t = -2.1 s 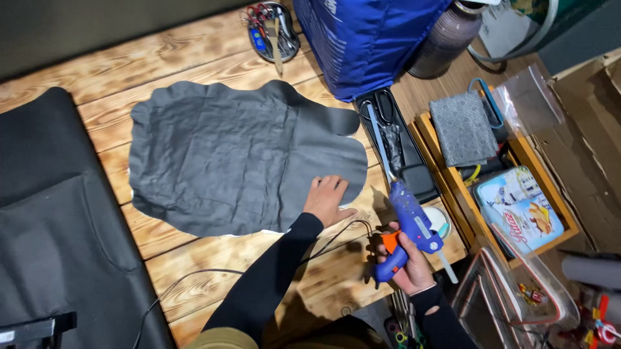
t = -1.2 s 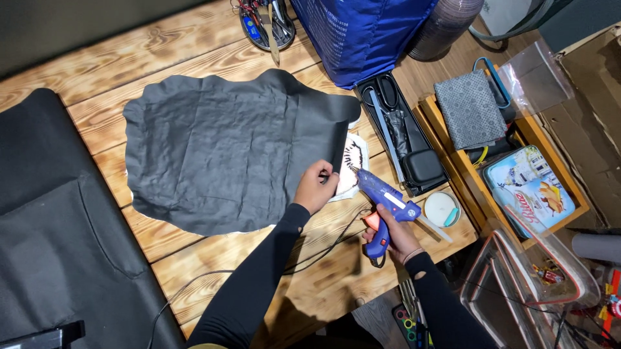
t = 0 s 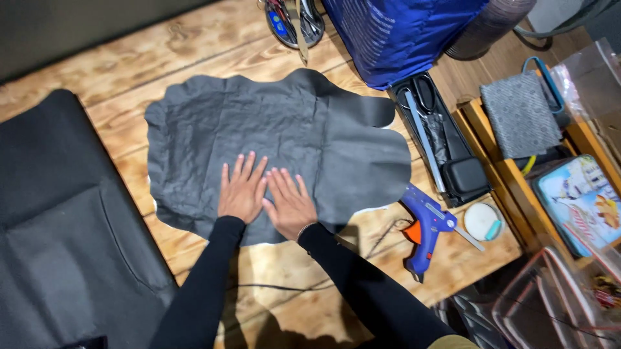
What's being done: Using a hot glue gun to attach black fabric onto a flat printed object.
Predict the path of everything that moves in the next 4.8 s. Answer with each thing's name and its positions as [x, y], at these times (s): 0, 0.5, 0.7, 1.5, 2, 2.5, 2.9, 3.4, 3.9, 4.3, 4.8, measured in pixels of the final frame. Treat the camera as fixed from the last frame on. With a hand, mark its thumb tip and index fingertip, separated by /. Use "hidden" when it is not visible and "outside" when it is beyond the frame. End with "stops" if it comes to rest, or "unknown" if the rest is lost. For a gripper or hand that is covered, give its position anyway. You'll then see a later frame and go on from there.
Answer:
left hand: [266, 179]/[265, 157] [265, 175]/[263, 152] [265, 177]/[262, 154] [267, 175]/[262, 151] [268, 173]/[262, 149] [268, 171]/[261, 146] [270, 169]/[261, 146] [270, 171]/[260, 148] [273, 173]/[257, 146] [284, 196]/[257, 156] [340, 206]/[326, 172]
right hand: [265, 202]/[270, 174] [322, 185]/[342, 164] [266, 187]/[274, 159] [307, 146]/[320, 121] [306, 107]/[321, 81] [292, 107]/[300, 81] [329, 108]/[350, 87] [322, 122]/[340, 100] [322, 119]/[335, 96] [320, 120]/[340, 95] [325, 139]/[337, 116]

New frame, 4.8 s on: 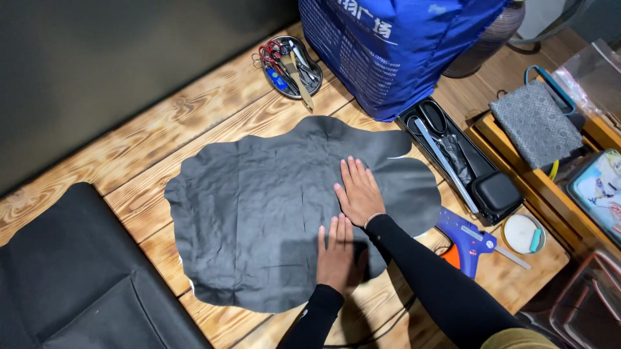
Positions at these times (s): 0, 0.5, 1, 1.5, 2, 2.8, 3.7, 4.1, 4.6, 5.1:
blue hot glue gun: [466, 235] [466, 235] [466, 235] [466, 235] [466, 235] [466, 235] [480, 235] [481, 222] [477, 223] [461, 229]
left hand: [367, 251]/[346, 219] [374, 267]/[376, 238] [370, 248]/[366, 226] [376, 259]/[369, 207] [381, 238]/[348, 184] [436, 242]/[423, 213] [391, 221]/[392, 214] [372, 227]/[373, 232] [357, 237]/[350, 252] [348, 237]/[341, 251]
right hand: [337, 185]/[345, 160] [348, 196]/[351, 168] [348, 194]/[358, 165] [324, 152]/[330, 124] [324, 153]/[330, 124] [477, 265]/[473, 259] [482, 265]/[484, 248] [490, 247]/[480, 244] [484, 247]/[469, 242] [473, 243]/[458, 242]

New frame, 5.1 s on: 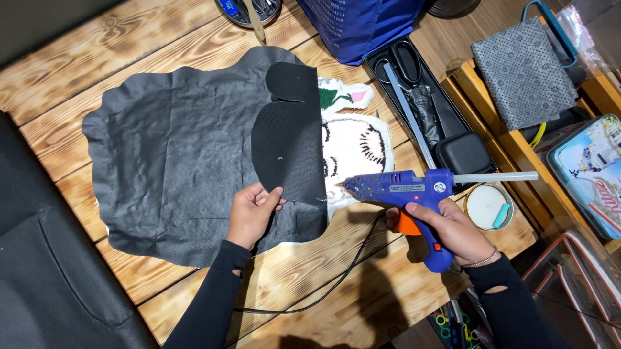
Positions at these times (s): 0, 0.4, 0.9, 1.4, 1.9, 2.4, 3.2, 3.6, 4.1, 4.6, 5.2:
blue hot glue gun: [404, 189] [398, 194] [403, 198] [400, 197] [388, 191] [385, 178] [389, 183] [385, 177] [380, 160] [378, 143] [383, 132]
left hand: [280, 189]/[270, 203] [280, 187]/[273, 199] [286, 188]/[287, 191] [279, 187]/[282, 187] [266, 171]/[279, 174] [265, 174]/[268, 187] stops
right hand: [410, 205]/[396, 204] [408, 211]/[400, 208] [408, 214]/[406, 230] [404, 212]/[404, 226] [391, 207]/[394, 215] [386, 195]/[389, 203] [391, 199]/[386, 195] [383, 191]/[386, 200] [379, 174]/[382, 181] [374, 156]/[379, 156] [378, 145]/[380, 151]

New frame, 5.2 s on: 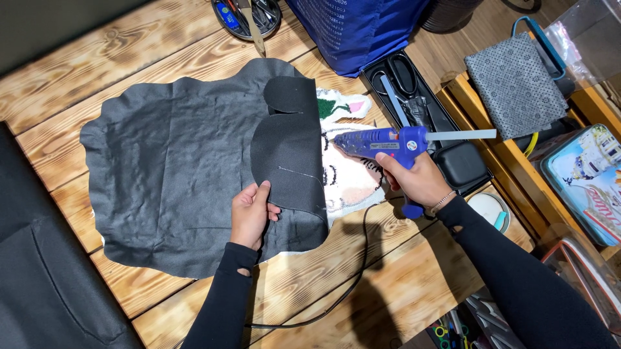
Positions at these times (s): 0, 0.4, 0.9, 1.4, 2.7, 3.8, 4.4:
blue hot glue gun: [384, 143] [386, 158] [385, 140] [388, 148] [393, 185] [403, 202] [411, 203]
right hand: [380, 156]/[382, 161] [384, 172]/[389, 173] [381, 156]/[375, 152] [385, 161]/[385, 164] [392, 202]/[393, 201] [403, 221]/[407, 226] [411, 221]/[418, 229]

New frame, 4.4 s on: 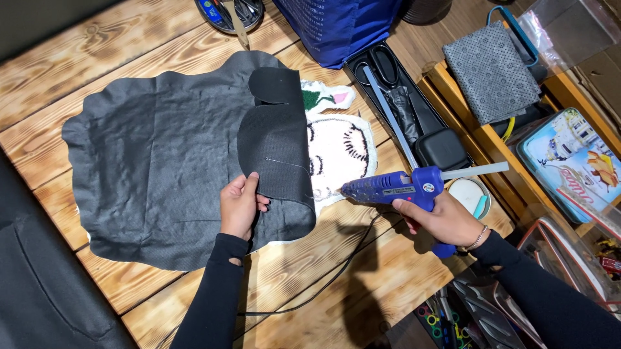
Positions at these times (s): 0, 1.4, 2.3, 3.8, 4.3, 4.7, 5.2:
blue hot glue gun: [396, 188] [426, 181] [429, 171] [425, 153] [423, 147] [417, 139] [409, 131]
right hand: [396, 206]/[403, 213] [424, 199]/[428, 203] [424, 189]/[428, 183] [422, 172]/[423, 172] [418, 163]/[422, 168] [412, 158]/[419, 170] [404, 149]/[415, 169]

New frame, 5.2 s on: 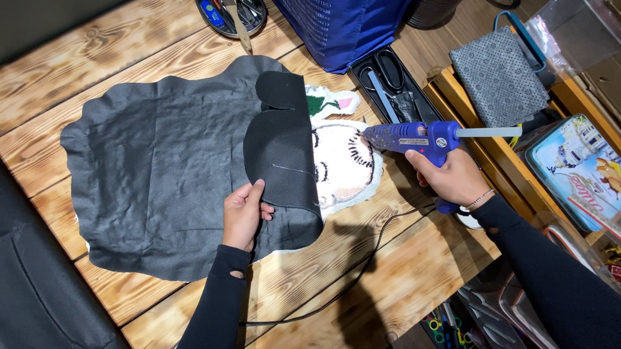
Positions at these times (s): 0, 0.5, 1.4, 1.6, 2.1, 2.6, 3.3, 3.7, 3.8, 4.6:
blue hot glue gun: [414, 138] [404, 130] [373, 128] [376, 131] [379, 130] [397, 130] [375, 141] [398, 141] [401, 142] [376, 148]
right hand: [409, 156]/[420, 176] [399, 149]/[411, 169] [370, 145]/[381, 158] [374, 148]/[380, 153] [378, 147]/[378, 145] [394, 147]/[404, 159] [373, 159]/[373, 161] [395, 160]/[397, 158] [400, 161]/[402, 158] [374, 165]/[378, 169]

